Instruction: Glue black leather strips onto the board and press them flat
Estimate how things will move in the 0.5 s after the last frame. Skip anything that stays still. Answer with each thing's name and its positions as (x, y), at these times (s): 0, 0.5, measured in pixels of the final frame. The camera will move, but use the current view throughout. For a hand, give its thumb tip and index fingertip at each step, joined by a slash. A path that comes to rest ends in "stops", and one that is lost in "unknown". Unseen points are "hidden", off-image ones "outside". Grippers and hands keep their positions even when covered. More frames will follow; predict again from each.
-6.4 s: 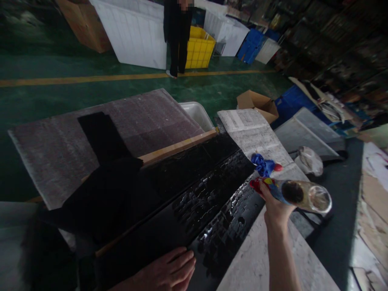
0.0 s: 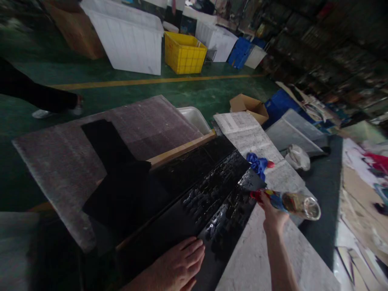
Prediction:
glue bottle with colorful label and red top: (287, 202) (300, 194)
right hand: (260, 192)/(269, 193) (268, 184)/(278, 184)

